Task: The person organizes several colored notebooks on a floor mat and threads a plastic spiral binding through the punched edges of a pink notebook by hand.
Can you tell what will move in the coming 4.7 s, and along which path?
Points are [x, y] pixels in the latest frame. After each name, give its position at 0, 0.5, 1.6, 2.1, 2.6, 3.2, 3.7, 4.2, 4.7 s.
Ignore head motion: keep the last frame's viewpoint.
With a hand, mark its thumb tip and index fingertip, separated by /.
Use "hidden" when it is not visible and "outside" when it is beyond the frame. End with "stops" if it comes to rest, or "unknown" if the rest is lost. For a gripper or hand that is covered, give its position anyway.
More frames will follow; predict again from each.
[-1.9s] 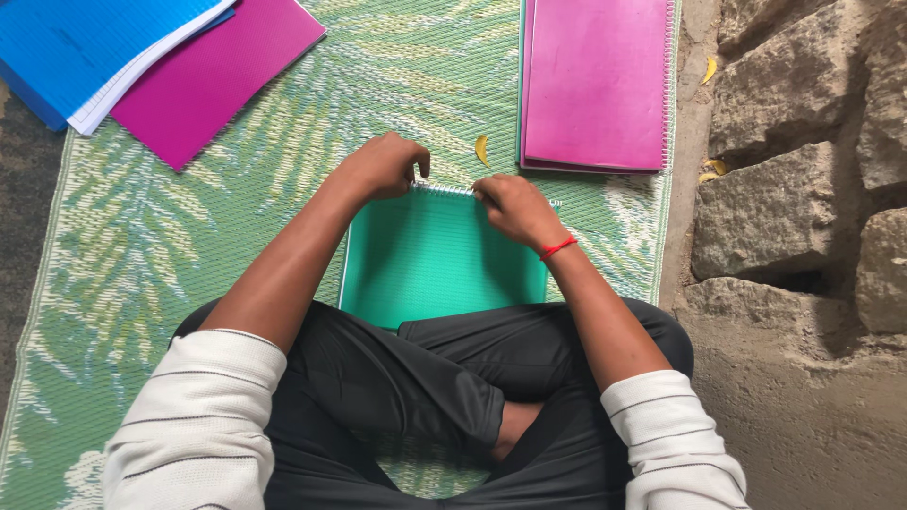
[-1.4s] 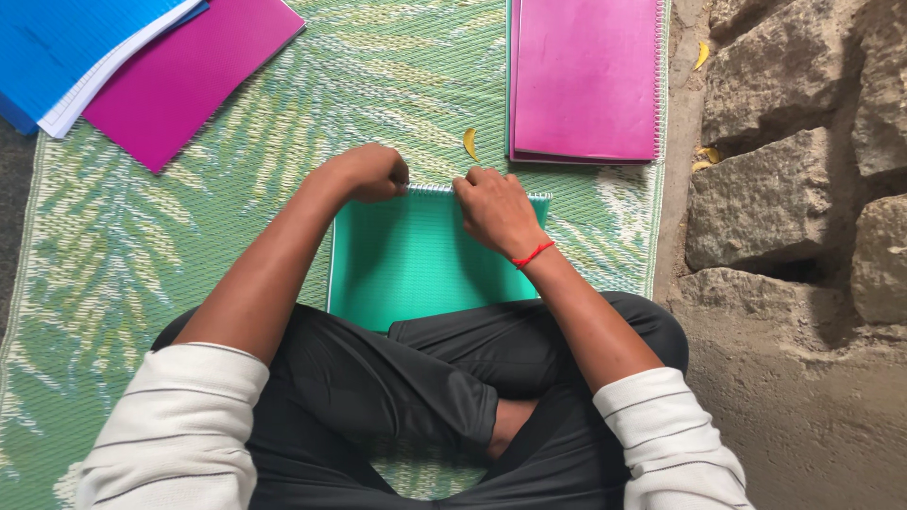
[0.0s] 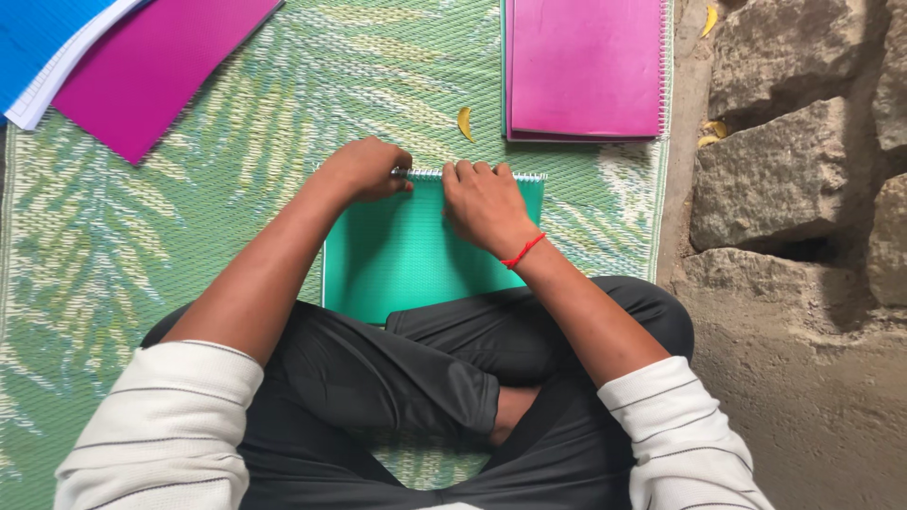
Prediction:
green spiral notebook: [431, 248] [431, 213] [433, 74] [440, 83] [438, 77] [692, 20] [594, 34] [573, 52] [573, 52]
pink notebook with punched pages: [164, 67] [164, 67] [164, 67] [164, 67] [164, 67] [164, 67] [164, 67] [164, 67] [150, 42]
left hand: [407, 190]/[400, 176] [392, 144]/[407, 145] [359, 100]/[359, 91] [360, 117]/[358, 102] [359, 127]/[359, 107] [334, 67]/[318, 42] [345, 116]/[318, 95] [161, 110]/[77, 108] [166, 112]/[88, 140]
right hand: [450, 211]/[452, 172] [492, 149]/[510, 88] [519, 117]/[525, 108] [506, 125]/[512, 110] [511, 114]/[517, 103] [661, 71]/[651, 66] [596, 96]/[580, 98] [452, 208]/[456, 194] [444, 210]/[450, 191]

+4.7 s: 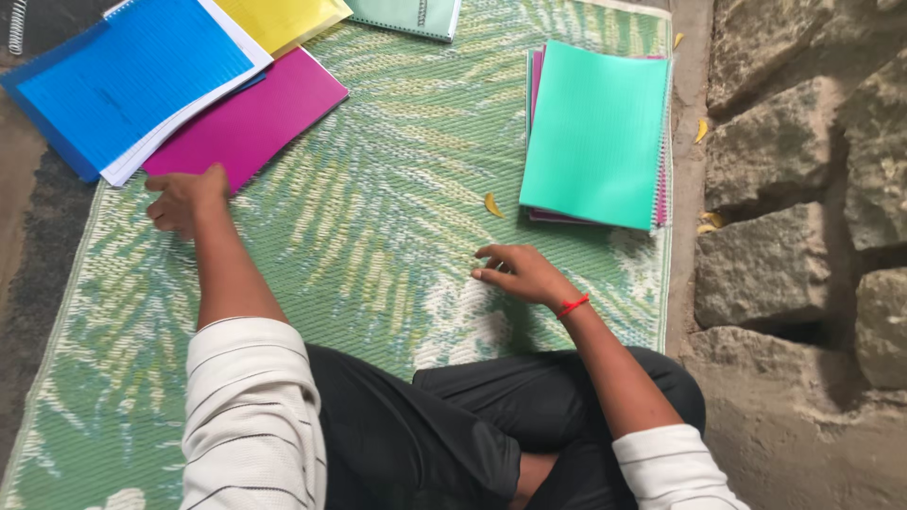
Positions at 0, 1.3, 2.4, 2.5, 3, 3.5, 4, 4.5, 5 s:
pink notebook with punched pages: [248, 120] [247, 112] [212, 247] [206, 264] [308, 325] [468, 191] [489, 180] [497, 189] [556, 179]
pink plastic cover sheet: hidden hidden [260, 138] [260, 138] [260, 138] [260, 138] [262, 109] [254, 93] [363, 186]
left hand: [222, 169]/[146, 190] [206, 167]/[171, 174] [208, 225]/[201, 231] [208, 241]/[207, 230] [261, 251]/[215, 160] [309, 184]/[276, 145] [244, 185]/[200, 147] [200, 154]/[197, 153] [329, 243]/[324, 230]
right hand: [476, 273]/[479, 255] [477, 268]/[476, 254] [460, 352]/[461, 329] [466, 348]/[469, 322] [571, 258]/[586, 229] [555, 238]/[554, 224] [561, 220]/[557, 213] [569, 228]/[567, 217] [624, 245]/[620, 230]

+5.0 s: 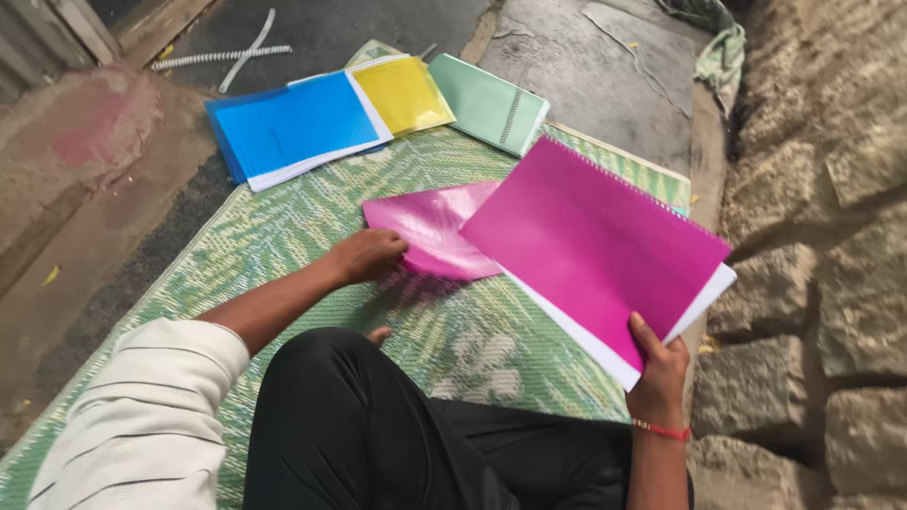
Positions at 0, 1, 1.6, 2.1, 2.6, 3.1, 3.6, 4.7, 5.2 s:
pink notebook with punched pages: [595, 255] [578, 275] [471, 269] [468, 262] [493, 242] [518, 245] [527, 265] [517, 246] [523, 244]
pink plastic cover sheet: [439, 231] [440, 266] hidden hidden hidden hidden hidden hidden hidden
left hand: [398, 267]/[398, 255] [381, 262]/[387, 255] [387, 243]/[399, 245] [419, 233]/[410, 214] [425, 221]/[437, 205] [460, 220]/[468, 206] [460, 251]/[461, 237] [459, 236]/[461, 216] [461, 207]/[463, 202]
right hand: [639, 317]/[637, 307] [607, 307]/[606, 301] [535, 300]/[531, 297] [515, 298]/[511, 297] [564, 276]/[574, 265] [586, 280]/[587, 273] [564, 293]/[575, 280] [558, 287]/[566, 277] [590, 280]/[596, 265]

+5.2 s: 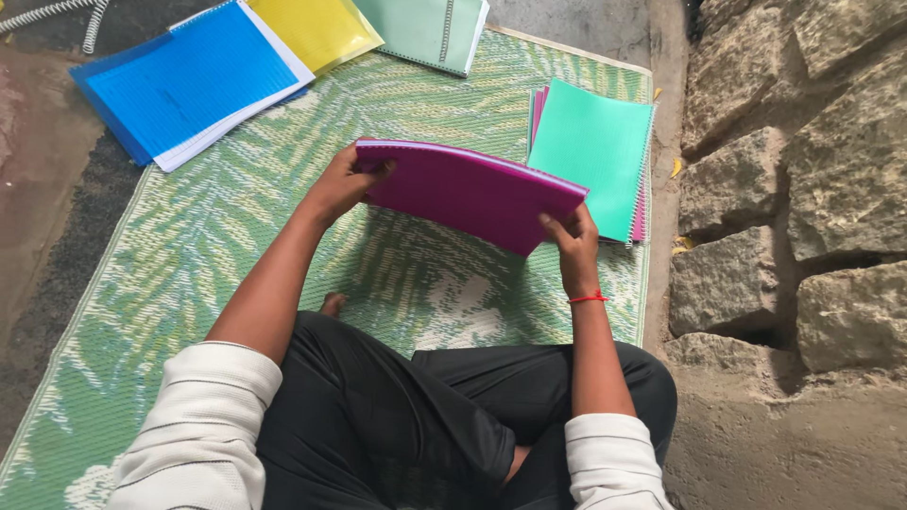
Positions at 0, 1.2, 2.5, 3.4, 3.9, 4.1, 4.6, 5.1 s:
pink notebook with punched pages: [468, 194] [474, 195] [470, 204] [465, 207] [461, 205] [462, 206] [459, 214] [449, 219]
left hand: [392, 167]/[394, 160] [400, 181]/[405, 175] [411, 206]/[411, 193] [401, 203]/[402, 191] [398, 197]/[391, 186] [399, 193]/[395, 186] [397, 204]/[397, 198] [391, 205]/[386, 200]
right hand: [543, 219]/[548, 201] [541, 210]/[542, 202] [523, 220]/[524, 212] [520, 222]/[519, 215] [518, 224]/[523, 211] [519, 224]/[517, 218] [521, 229]/[520, 221] [513, 230]/[513, 225]

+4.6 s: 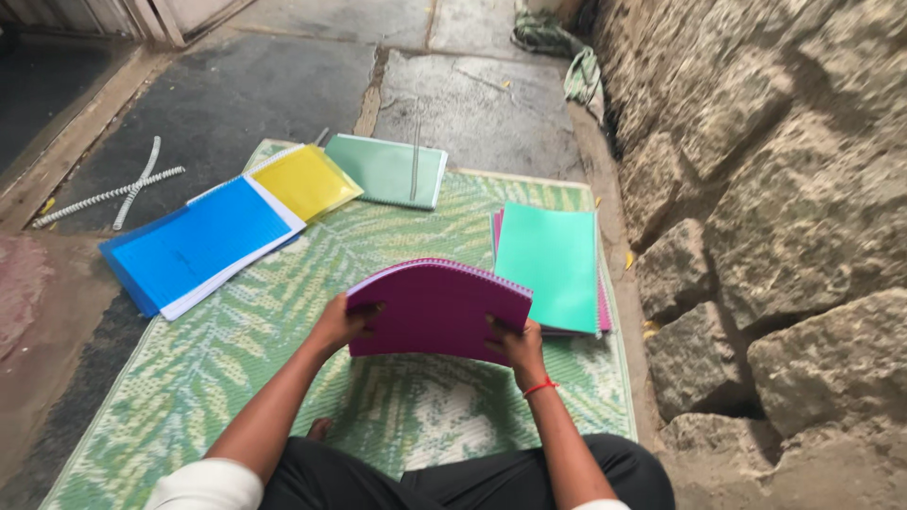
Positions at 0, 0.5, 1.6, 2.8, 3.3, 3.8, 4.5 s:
pink notebook with punched pages: [437, 312] [427, 318] [409, 374] [404, 381] [409, 377] stops
left hand: [381, 310]/[381, 304] [375, 311]/[371, 307] [443, 309]/[438, 310] [454, 319]/[443, 318] [455, 313]/[442, 314] [461, 313]/[447, 312] [461, 310]/[448, 308]
right hand: [492, 319]/[492, 312] [485, 320]/[485, 316] [465, 335]/[470, 316] [464, 329]/[469, 306] [472, 321]/[467, 325] [467, 318]/[475, 305] [476, 317]/[477, 312]

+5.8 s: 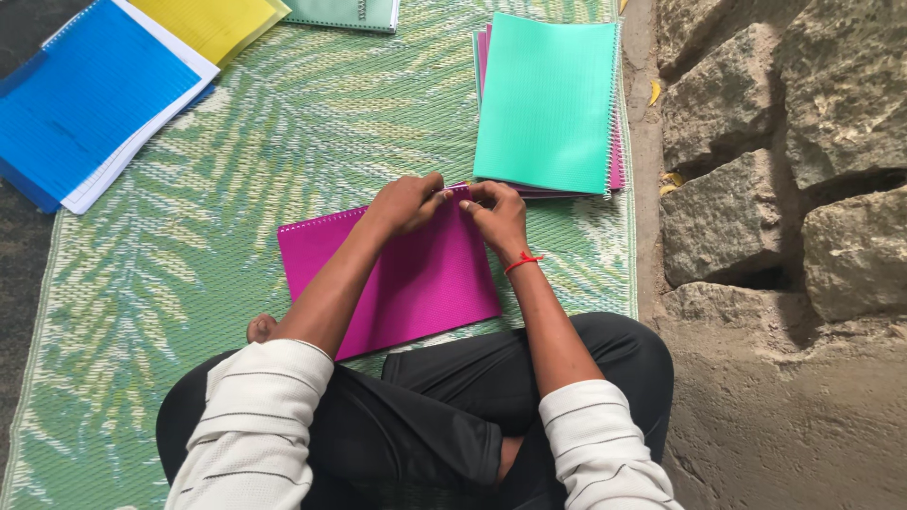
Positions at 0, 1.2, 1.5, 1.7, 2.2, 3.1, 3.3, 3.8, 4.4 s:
pink notebook with punched pages: [391, 273] [389, 274] [387, 274] [385, 274] [381, 275] [383, 283] [387, 274] [380, 268] [385, 292]
plastic spiral coil: [361, 10] [361, 10] [361, 10] [361, 10] [361, 10] outside outside [541, 138] [438, 217]
left hand: [448, 195]/[437, 192] [453, 191]/[450, 185] [451, 191]/[452, 183] [453, 191]/[453, 183] [450, 182]/[443, 176] [441, 182]/[438, 184] [450, 176]/[447, 172] [425, 192]/[437, 178] [446, 219]/[454, 211]
right hand: [465, 203]/[468, 192] [459, 202]/[458, 189] [457, 201]/[458, 187] [457, 200]/[457, 187] [468, 157]/[466, 147] [367, 37]/[374, 35] [432, 40]/[446, 44] [581, 133]/[582, 113] [507, 204]/[499, 186]

